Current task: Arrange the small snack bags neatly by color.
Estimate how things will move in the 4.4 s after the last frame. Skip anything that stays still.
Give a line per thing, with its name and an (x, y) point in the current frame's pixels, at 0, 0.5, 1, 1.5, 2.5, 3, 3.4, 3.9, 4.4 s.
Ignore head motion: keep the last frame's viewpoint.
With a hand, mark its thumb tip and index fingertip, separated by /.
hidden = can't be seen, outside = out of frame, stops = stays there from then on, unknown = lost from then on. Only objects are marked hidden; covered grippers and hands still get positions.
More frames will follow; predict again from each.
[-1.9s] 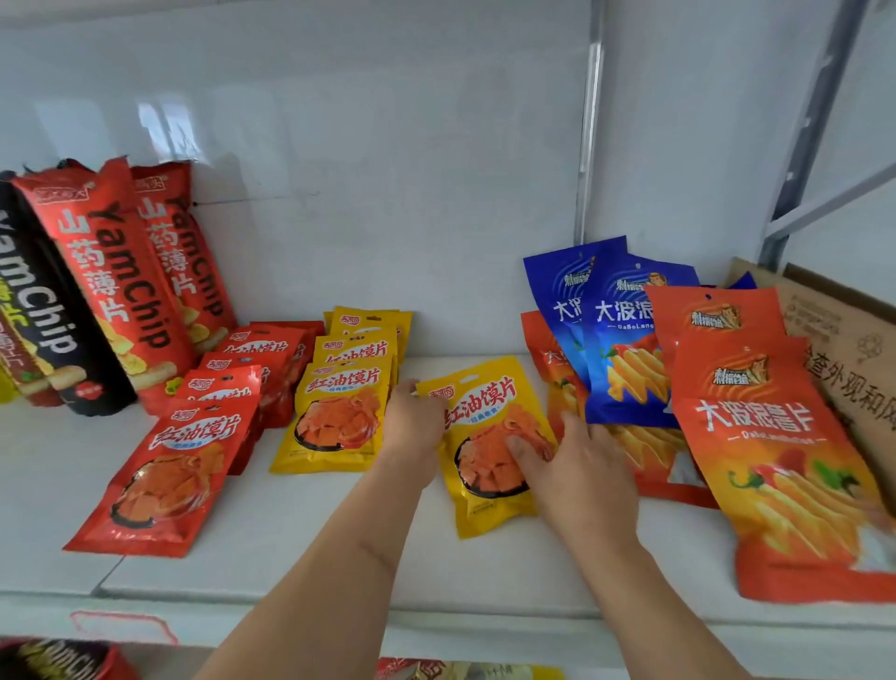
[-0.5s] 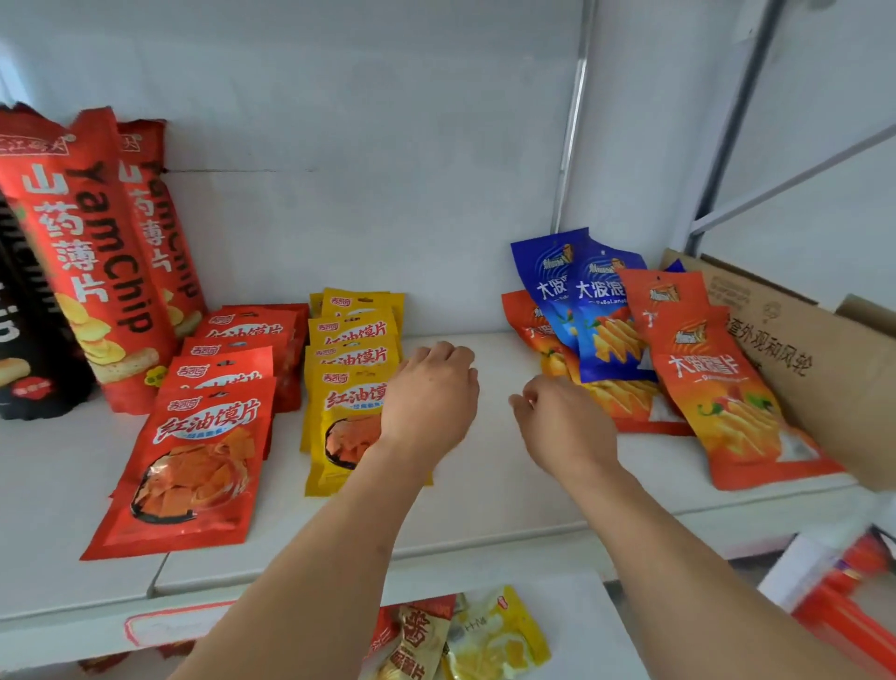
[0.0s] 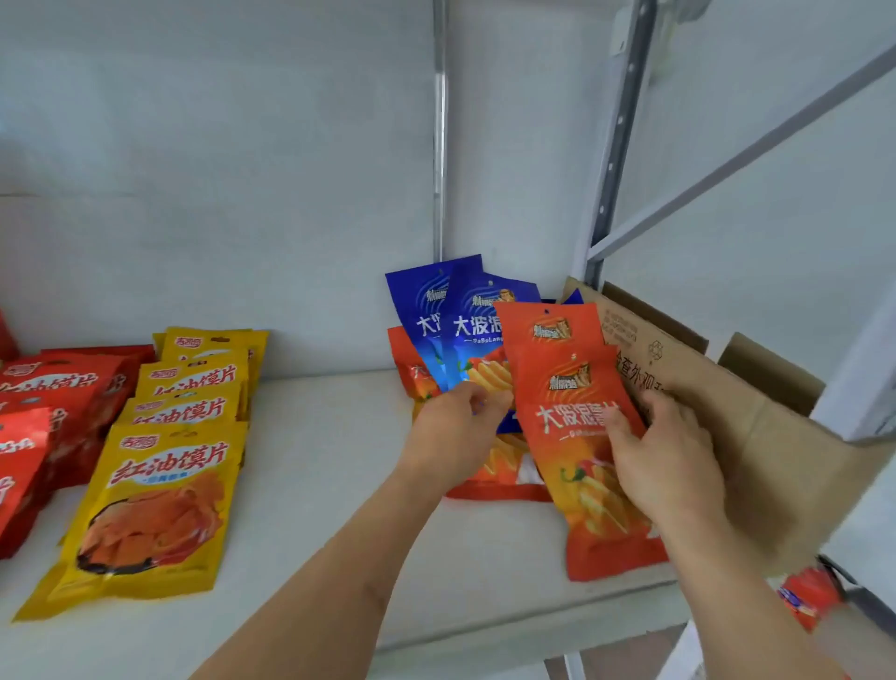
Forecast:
pair of orange chip bags: (581, 435) (571, 428) (463, 386) (365, 405) (315, 405) (328, 396) (315, 393) stops
pair of blue chip bags: (459, 334) (459, 334) (459, 334) (459, 334) (459, 334) (459, 334) (475, 354) (490, 352) (476, 374)
left hand: (506, 389)/(491, 398) (532, 387)/(537, 391) (422, 351)/(431, 347) (344, 357)/(343, 352) (287, 368)/(258, 346) (313, 383)/(311, 372) (420, 339)/(396, 343) (429, 337)/(438, 343) (413, 335)/(421, 344)
right hand: (612, 405)/(644, 393) (583, 394)/(613, 394) (499, 355)/(522, 343) (403, 365)/(413, 351) (352, 391)/(352, 404) (374, 364)/(393, 352) (518, 352)/(542, 354) (514, 362)/(546, 361) (493, 366)/(516, 365)

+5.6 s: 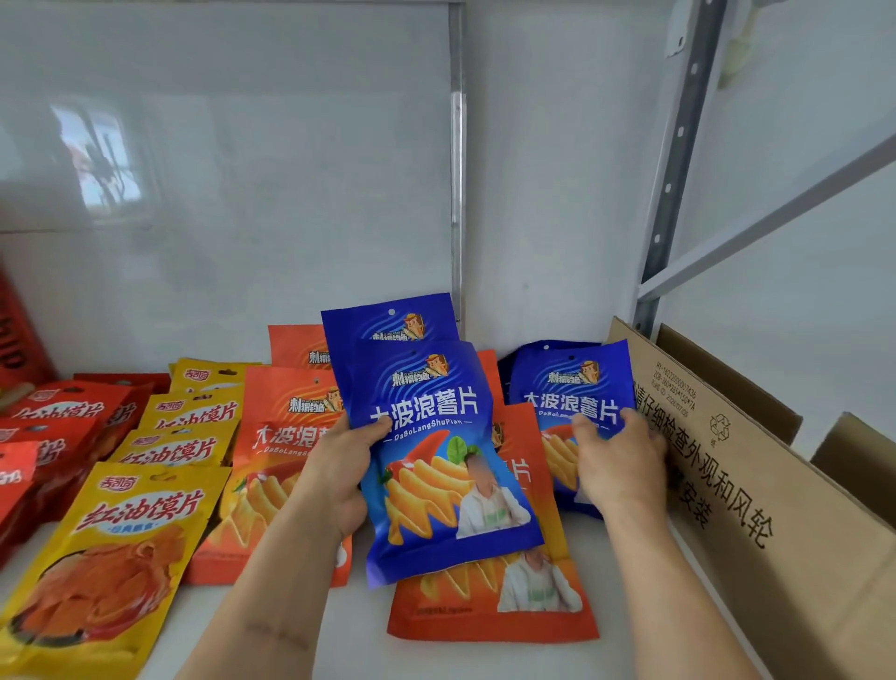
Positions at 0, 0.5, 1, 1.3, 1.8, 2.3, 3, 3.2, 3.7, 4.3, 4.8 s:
pair of blue chip bags: (427, 437) (434, 437) (432, 437) (429, 433) (422, 421) (384, 332) (377, 332) (374, 329) (375, 327) (373, 317) (382, 320)
blue chip bag: (571, 414) (564, 435) (560, 428) (557, 384) (596, 319) (470, 467) (463, 471) (461, 473) (459, 471) (410, 349) (413, 353)
blue chip bag: (539, 348) (539, 348) (539, 348) (539, 348) (539, 348) (539, 348) (550, 399) (546, 401) (584, 315) (480, 477) (481, 476)
left hand: (394, 415)/(396, 409) (395, 414)/(397, 408) (394, 412)/(398, 409) (390, 409)/(394, 408) (380, 393)/(382, 395) (349, 376)/(381, 385) (390, 402)/(384, 396) (389, 400)/(384, 393) (386, 398)/(382, 392) (372, 386)/(376, 378) (406, 384)/(392, 372)
right hand: (581, 413)/(624, 409) (587, 426)/(586, 439) (585, 424)/(584, 434) (595, 373)/(608, 375) (657, 310)/(683, 316) (508, 415)/(517, 424) (556, 407)/(592, 416) (551, 402)/(584, 418) (606, 334)/(624, 343) (487, 419)/(517, 447) (487, 427)/(527, 447)

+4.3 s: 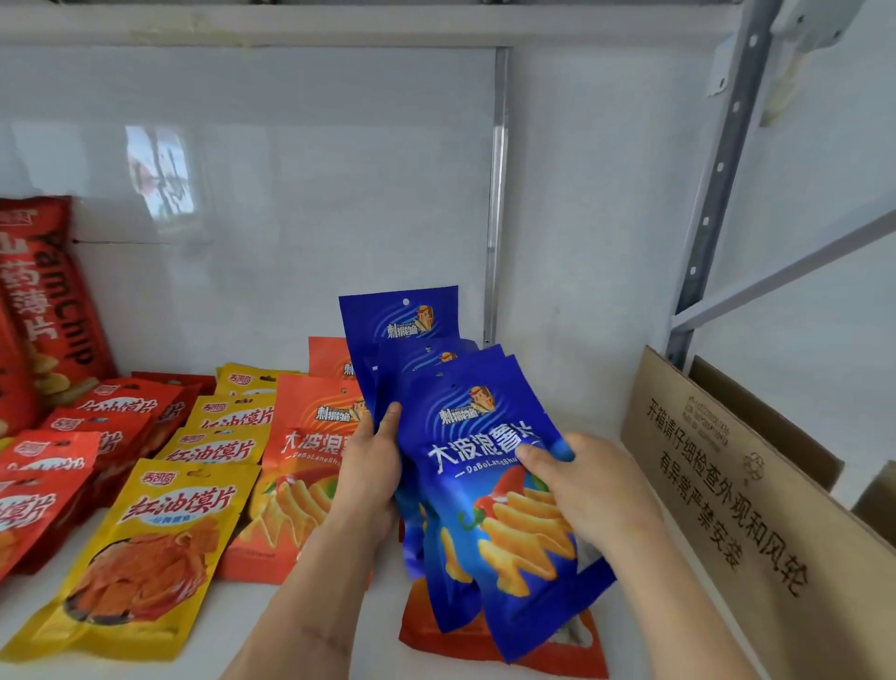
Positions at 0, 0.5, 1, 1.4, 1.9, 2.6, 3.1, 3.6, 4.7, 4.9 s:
pair of blue chip bags: (406, 334) (415, 338) (479, 312) (569, 343) (573, 370) (556, 370) stops
blue chip bag: (441, 367) (445, 370) (508, 340) (588, 371) (593, 399) (591, 404) (599, 404) (605, 409) stops
blue chip bag: (504, 498) (505, 496) (566, 483) (621, 500) (624, 512) (621, 506) (644, 536) (658, 559) stops
pair of orange chip bags: (469, 638) (469, 638) (469, 638) (469, 638) (469, 638) (469, 638) (470, 522) (460, 505) (430, 435) (382, 412)
left hand: (403, 401)/(406, 393) (436, 401)/(423, 388) (499, 407)/(496, 396) (580, 429)/(576, 438) (583, 445)/(576, 452) (543, 422)/(509, 399) (458, 470)/(408, 453) (471, 470)/(465, 453) (437, 382)/(434, 383) (391, 360)/(397, 371)
right hand: (513, 440)/(542, 470) (513, 448)/(551, 471) (587, 434)/(630, 469) (632, 460)/(694, 470) (625, 504)/(635, 473) (620, 514)/(635, 484) (581, 508)/(607, 491) (550, 508)/(571, 496) (540, 492)/(562, 500) (534, 477)/(562, 475)

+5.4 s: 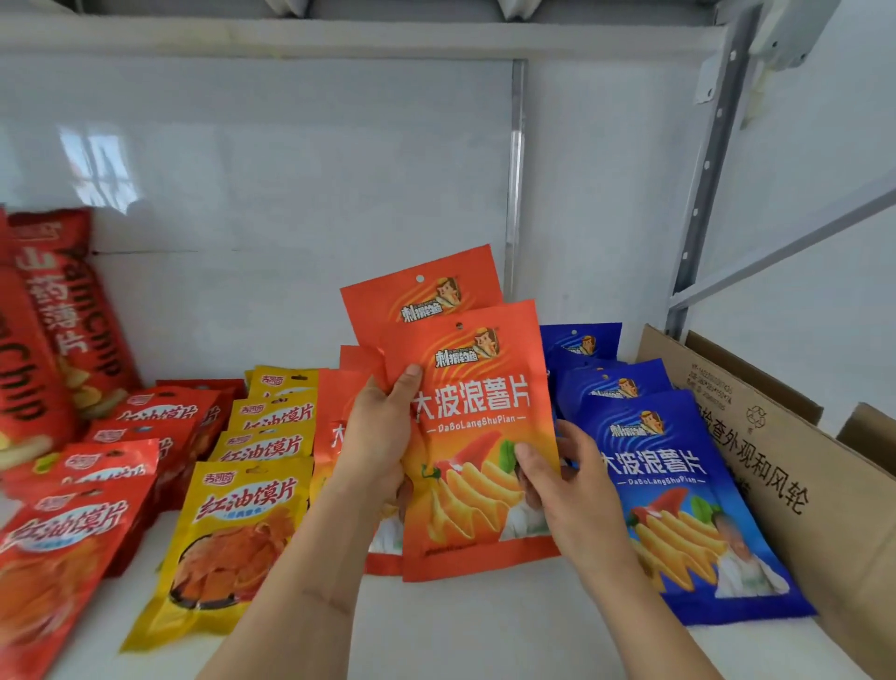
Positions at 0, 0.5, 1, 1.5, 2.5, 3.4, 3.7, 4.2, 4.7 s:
blue chip bag: (619, 383) (619, 383) (619, 383) (619, 383) (619, 383) (619, 383) (619, 383) (611, 378) (593, 379)
blue chip bag: (679, 505) (679, 505) (679, 505) (679, 505) (679, 505) (679, 505) (652, 500) (626, 496) (614, 501)
pair of orange chip bags: (462, 418) (392, 506) (392, 516) (422, 513) (431, 498) (414, 491) stops
left hand: (419, 362)/(422, 367) (355, 425)/(359, 416) (373, 435)/(328, 419) (403, 431)/(361, 434) (410, 438)/(390, 436) (512, 405)/(459, 361) (611, 419)/(566, 427) (606, 420)/(575, 428) (588, 423)/(562, 429)
right hand: (516, 446)/(539, 428) (427, 512)/(437, 510) (423, 507)/(444, 509) (426, 481)/(451, 467) (445, 465)/(473, 446) (623, 440)/(640, 420) (660, 461)/(695, 437) (638, 438)/(686, 426) (628, 430)/(660, 442)

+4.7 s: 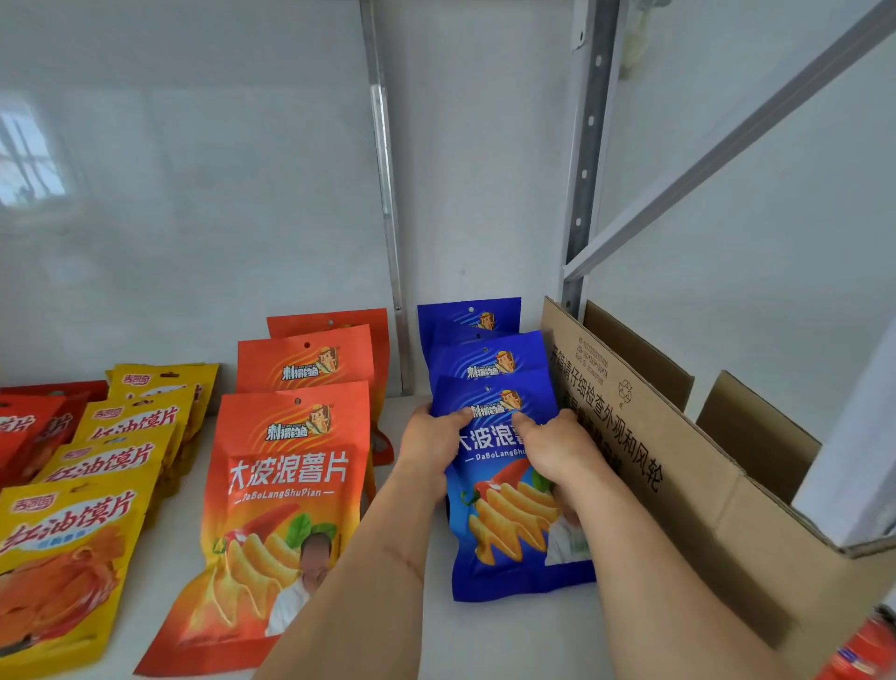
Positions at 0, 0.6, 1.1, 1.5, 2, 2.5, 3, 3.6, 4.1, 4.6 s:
yellow snack bag: (56, 572) (56, 572) (56, 572) (56, 572) (56, 572) (89, 575) (99, 573) (107, 568) (101, 544) (100, 540)
stack of yellow snack bags: (133, 423) (133, 423) (133, 423) (133, 423) (133, 423) (133, 423) (133, 423) (135, 426) (146, 408) (163, 403)
pair of orange chip bags: (284, 498) (284, 498) (284, 498) (284, 498) (323, 490) (339, 485) stops
left hand: (476, 405)/(456, 413) (451, 399)/(428, 404) (452, 397)/(412, 400) (327, 411)/(285, 375) (291, 480)/(267, 447) (47, 511)/outside (67, 518)/(49, 485) (105, 468)/(87, 455) (115, 411)/(111, 414) (136, 413)/(135, 422)
right hand: (516, 410)/(554, 419) (503, 426)/(539, 412) (501, 425)/(561, 396) (447, 428)/(480, 387) (325, 497)/(350, 476) (128, 528)/(180, 463) (106, 512)/(162, 485) (124, 492)/(167, 468) (150, 462)/(188, 434) (150, 455)/(197, 433)

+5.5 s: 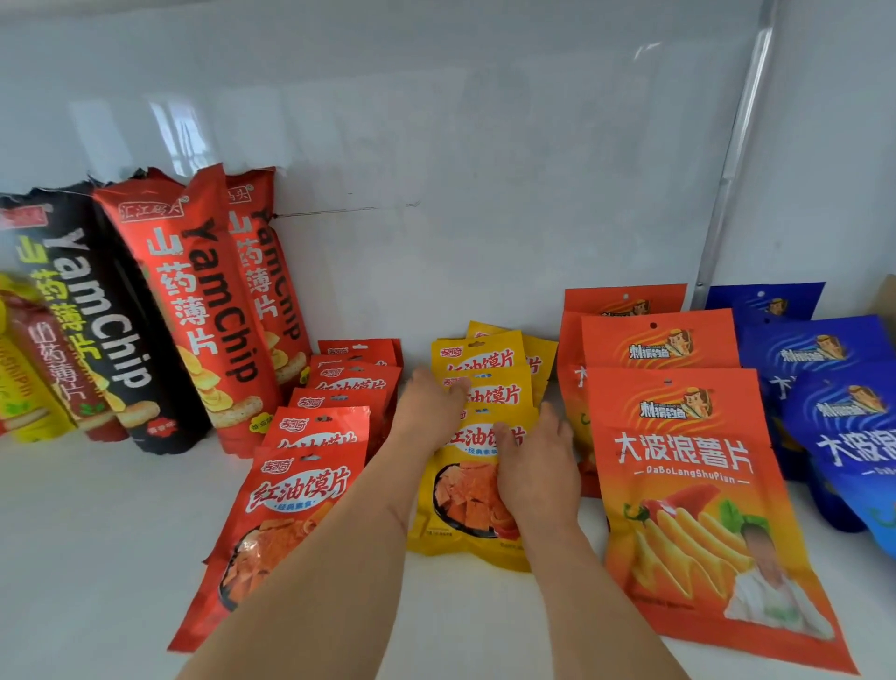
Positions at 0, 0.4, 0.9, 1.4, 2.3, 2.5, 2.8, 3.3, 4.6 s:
yellow snack bag: (470, 488) (450, 491) stops
stack of red snack bags: (301, 480) (301, 480) (314, 494) (336, 480) (344, 475) (351, 477) (341, 479) (338, 471) (314, 472)
left hand: (465, 376)/(434, 376) (328, 399)/(292, 366) (303, 433)/(291, 426) (334, 417)/(322, 404) (354, 362)/(352, 383) (346, 364)/(341, 380) (327, 386)/(313, 386) (336, 427)/(315, 411) (134, 408)/(96, 374)
right hand: (500, 423)/(539, 405) (432, 402)/(464, 362) (317, 408)/(368, 407) (358, 407)/(396, 387) (367, 405)/(392, 387) (362, 397)/(386, 379) (352, 401)/(407, 370) (335, 473)/(384, 438) (171, 401)/(274, 358)

